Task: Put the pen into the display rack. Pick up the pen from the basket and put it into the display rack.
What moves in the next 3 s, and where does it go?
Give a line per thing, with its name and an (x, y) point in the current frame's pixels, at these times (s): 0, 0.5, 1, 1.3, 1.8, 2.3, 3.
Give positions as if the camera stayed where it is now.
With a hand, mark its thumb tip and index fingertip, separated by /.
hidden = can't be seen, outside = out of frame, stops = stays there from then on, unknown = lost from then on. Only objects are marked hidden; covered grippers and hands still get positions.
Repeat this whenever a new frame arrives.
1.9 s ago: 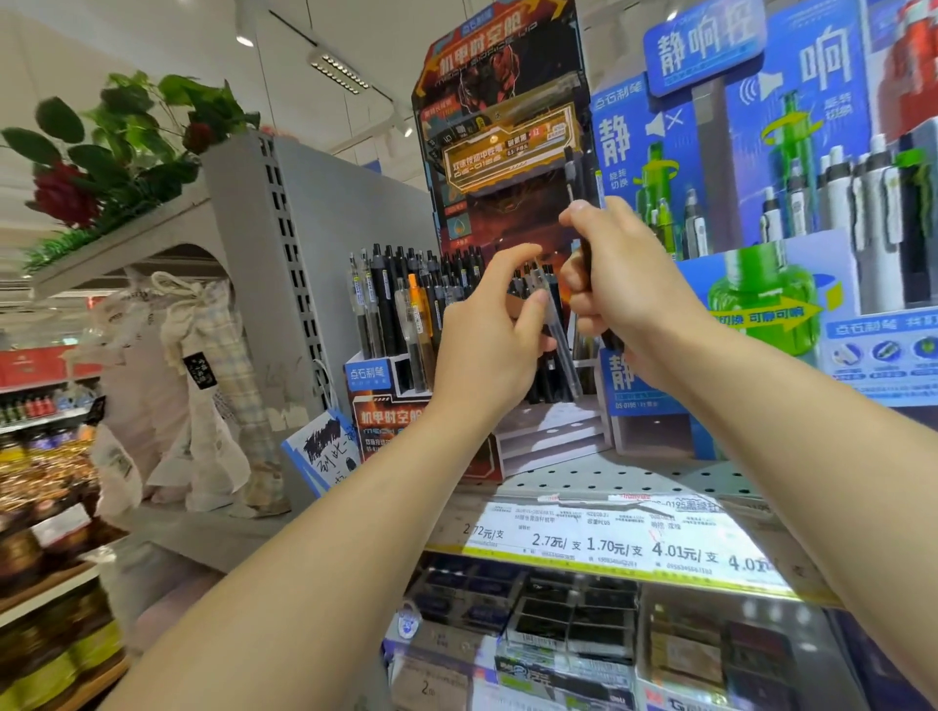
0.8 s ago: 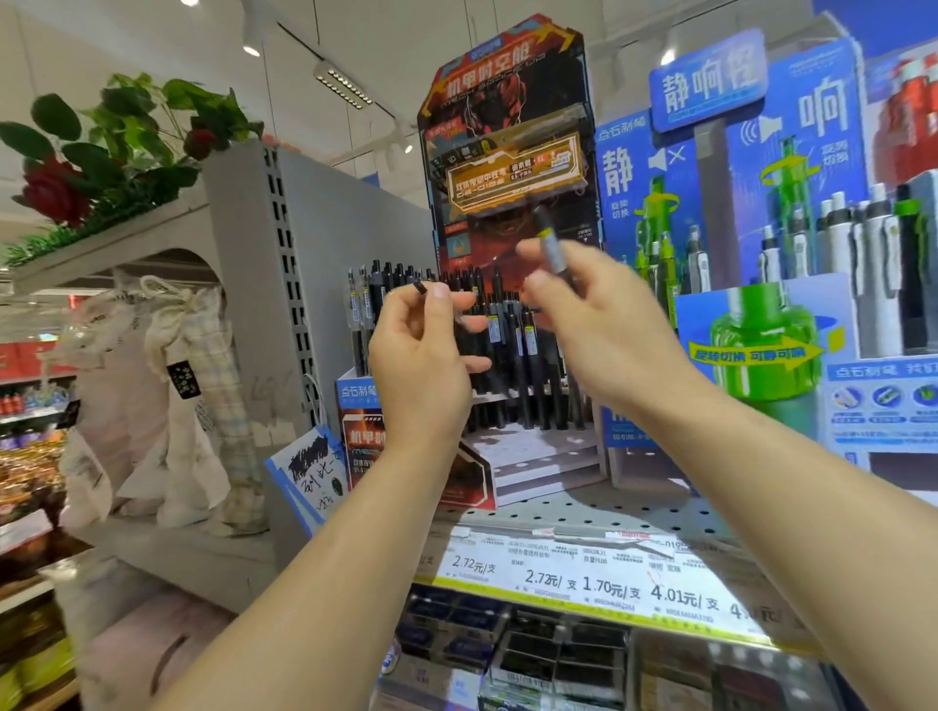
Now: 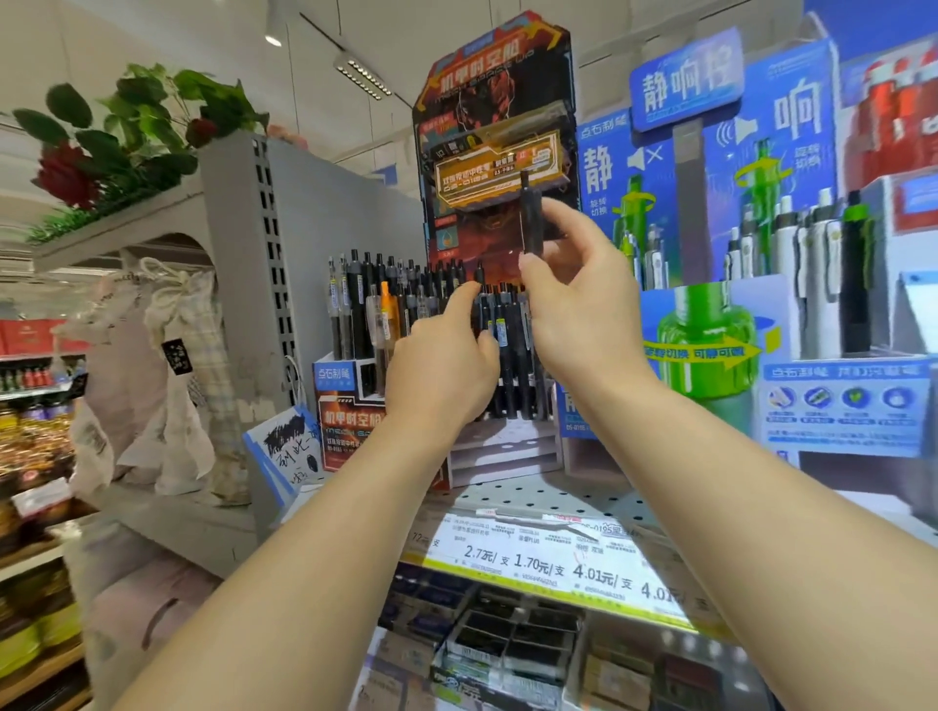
black gel pen: (533, 246) (521, 300) (481, 339) (489, 342) (485, 349) hidden hidden
left hand: (486, 325)/(471, 270) (425, 361)/(408, 299) (435, 433)/(420, 382) (429, 438)/(424, 386) (425, 437)/(423, 387) (406, 431)/(388, 373) unknown
right hand: (528, 252)/(532, 198) (512, 297)/(532, 194) (474, 339)/(464, 260) (482, 343)/(473, 267) (485, 382)/(473, 280) (475, 447)/(506, 349) unknown

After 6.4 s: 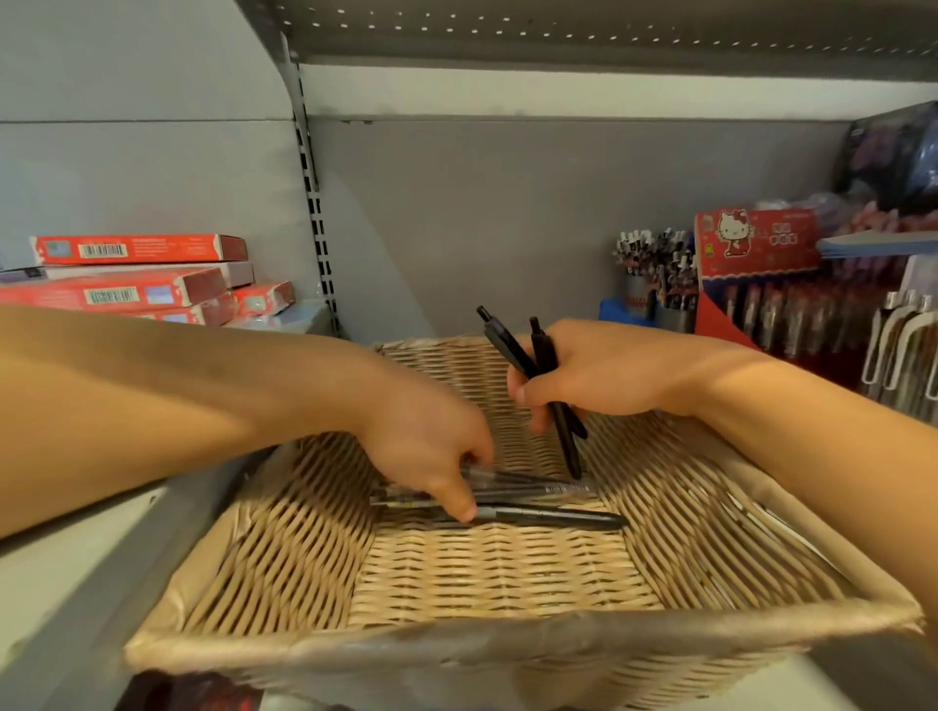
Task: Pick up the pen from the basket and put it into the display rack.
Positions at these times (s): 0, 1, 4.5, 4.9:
bunch of black and clear pens: (490, 352) (538, 390) (561, 367) (410, 257)
black gel pen: (535, 516) (535, 516) (466, 477) (257, 274)
left hand: (476, 511)/(464, 491) (511, 368)/(513, 337) (471, 481)/(434, 500) (342, 293)/(356, 307)
right hand: (510, 388)/(510, 402) (505, 412)/(518, 404) (507, 396)/(514, 379) (317, 281)/(315, 237)

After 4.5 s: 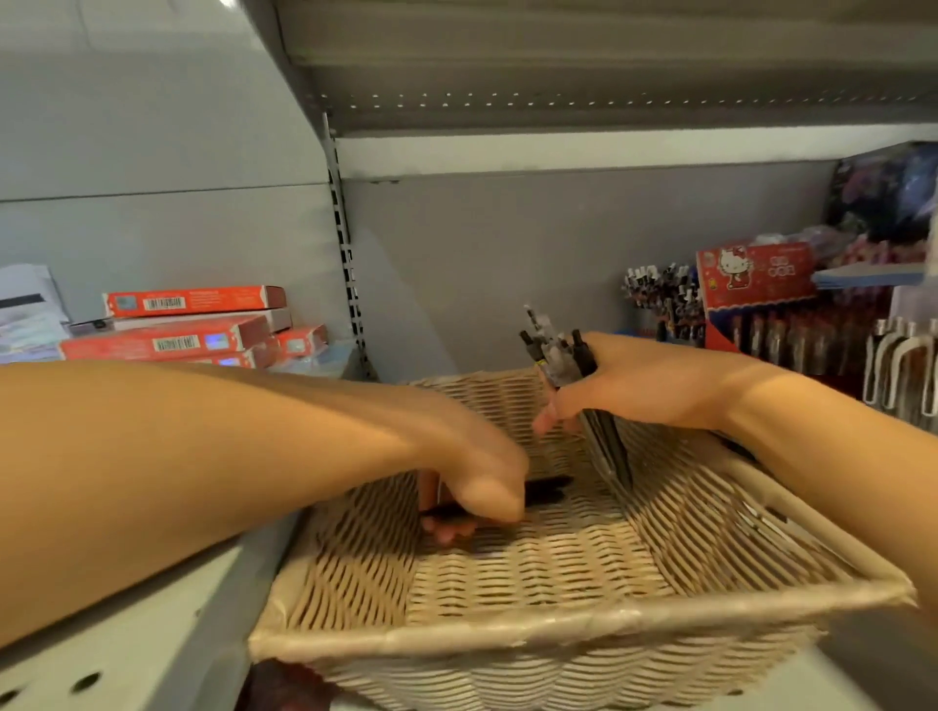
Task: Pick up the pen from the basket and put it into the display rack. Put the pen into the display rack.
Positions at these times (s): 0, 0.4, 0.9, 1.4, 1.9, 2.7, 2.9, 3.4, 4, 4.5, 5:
bunch of black and clear pens: (583, 396) (456, 307) (13, 303) outside hidden hidden hidden hidden hidden hidden hidden
black gel pen: (506, 497) (400, 337) hidden hidden hidden hidden hidden hidden hidden hidden hidden
left hand: (503, 505)/(470, 524) (397, 337)/(408, 349) outside outside unknown
right hand: (535, 423)/(540, 408) (381, 329)/(374, 292) outside outside unknown

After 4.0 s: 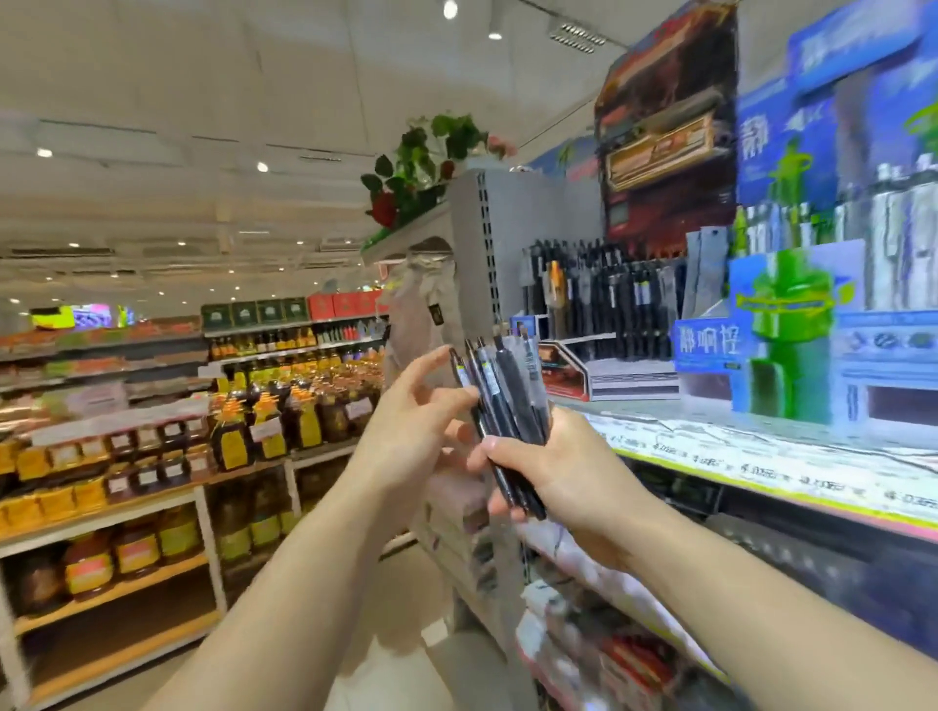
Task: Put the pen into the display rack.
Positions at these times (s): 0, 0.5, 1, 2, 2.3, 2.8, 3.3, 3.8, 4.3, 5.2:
bunch of black and clear pens: (509, 415) (615, 274) (661, 236) (635, 262) (655, 248) (671, 239) (669, 241) (664, 244) (639, 256) (674, 231)
black gel pen: hidden (539, 286) (613, 302) hidden hidden hidden hidden hidden hidden hidden
black gel pen: hidden hidden hidden (612, 290) (596, 290) (601, 310) (622, 308) (640, 305) hidden hidden
left hand: (477, 391)/(456, 350) (524, 271)/(494, 242) (623, 283)/(606, 243) (576, 266)/(563, 239) (571, 273)/(552, 241) (600, 284)/(574, 267) (613, 304)/(622, 249) (639, 325)/(641, 252) (591, 273)/(578, 254) (621, 292)/(604, 271)
right hand: (483, 444)/(481, 453) (589, 295)/(592, 291) (639, 254)/(635, 250) (621, 291)/(616, 290) (633, 269)/(627, 268) (649, 260)/(642, 253) (646, 261)/(640, 252) (643, 264)/(638, 260) (620, 294)/(616, 293) (655, 250)/(649, 247)

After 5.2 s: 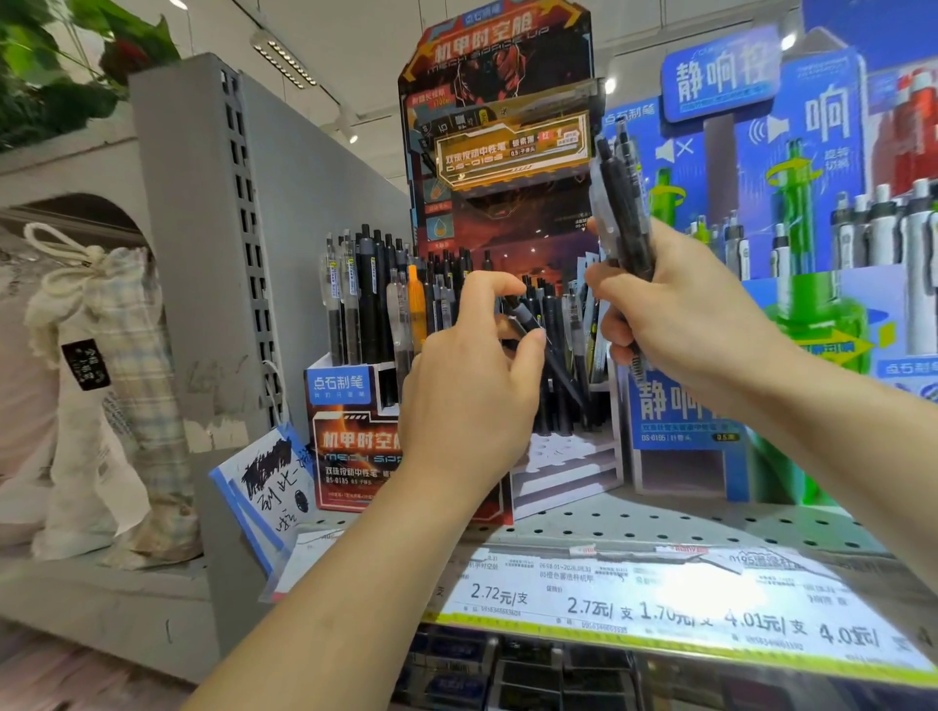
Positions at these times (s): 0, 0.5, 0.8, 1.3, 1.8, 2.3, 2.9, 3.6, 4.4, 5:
bunch of black and clear pens: (627, 235) (629, 235) (637, 230) (636, 237) (607, 255) (648, 203) (640, 228) (581, 267) (641, 232) (645, 231)
black gel pen: (545, 352) (551, 358) (578, 355) hidden hidden hidden hidden hidden hidden hidden
clear gel pen: hidden hidden hidden (594, 260) (558, 307) (568, 349) (580, 358) hidden hidden hidden
black gel pen: hidden hidden hidden hidden hidden hidden (604, 242) (513, 306) (541, 354) (552, 355)
left hand: (542, 325)/(524, 287) (529, 298)/(537, 249) (569, 291)/(592, 257) (539, 294)/(545, 217) (523, 263)/(480, 190) (570, 299)/(554, 252) (583, 296)/(584, 254) (503, 260)/(463, 202) (553, 295)/(556, 248) (599, 344)/(552, 249)
right hand: (589, 262)/(580, 257) (586, 263)/(574, 254) (583, 257)/(580, 237) (578, 265)/(573, 259) (543, 294)/(528, 303) (597, 239)/(589, 235) (593, 243)/(586, 254) (537, 310)/(516, 309) (598, 235)/(587, 221) (600, 257)/(568, 238)

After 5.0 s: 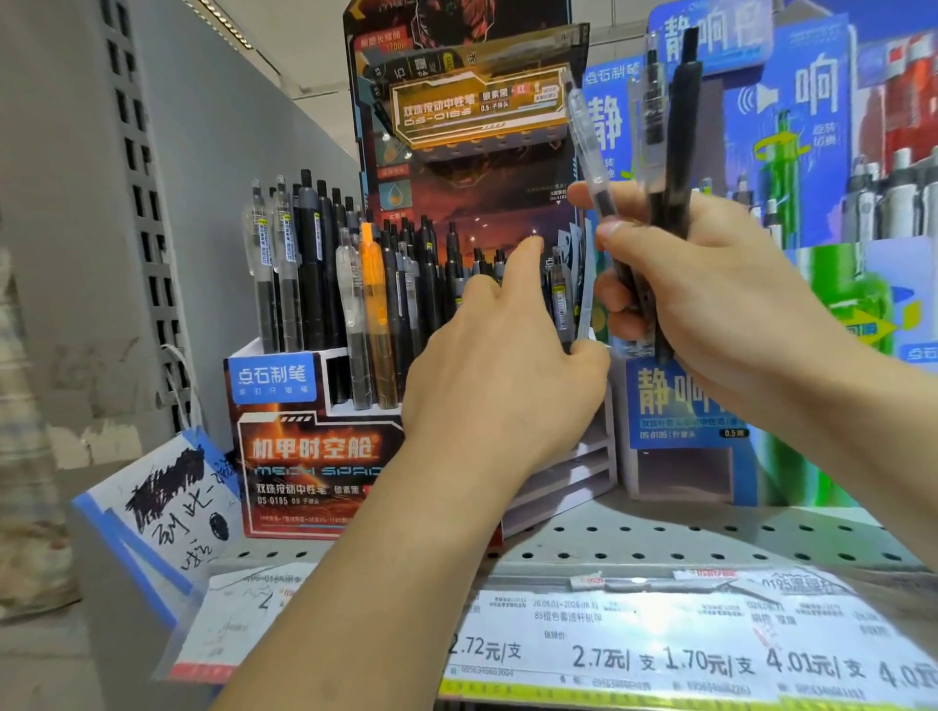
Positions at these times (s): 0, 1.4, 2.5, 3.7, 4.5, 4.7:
bunch of black and clear pens: (652, 191) (664, 141) (636, 192) hidden hidden hidden
clear gel pen: (604, 198) (497, 310) (535, 322) hidden hidden hidden
clear gel pen: hidden hidden (598, 199) (462, 283) (490, 329) (513, 321)
black gel pen: hidden hidden (654, 175) (631, 196) (629, 180) (636, 181)
left hand: (592, 327)/(537, 213) (496, 283)/(477, 210) (557, 348)/(519, 228) (391, 250)/(305, 159) (513, 302)/(489, 205) (529, 329)/(479, 199)
right hand: (596, 222)/(560, 197) (605, 171)/(602, 172) (595, 206)/(566, 175) (569, 232)/(524, 225) (598, 201)/(548, 174) (605, 199)/(555, 174)

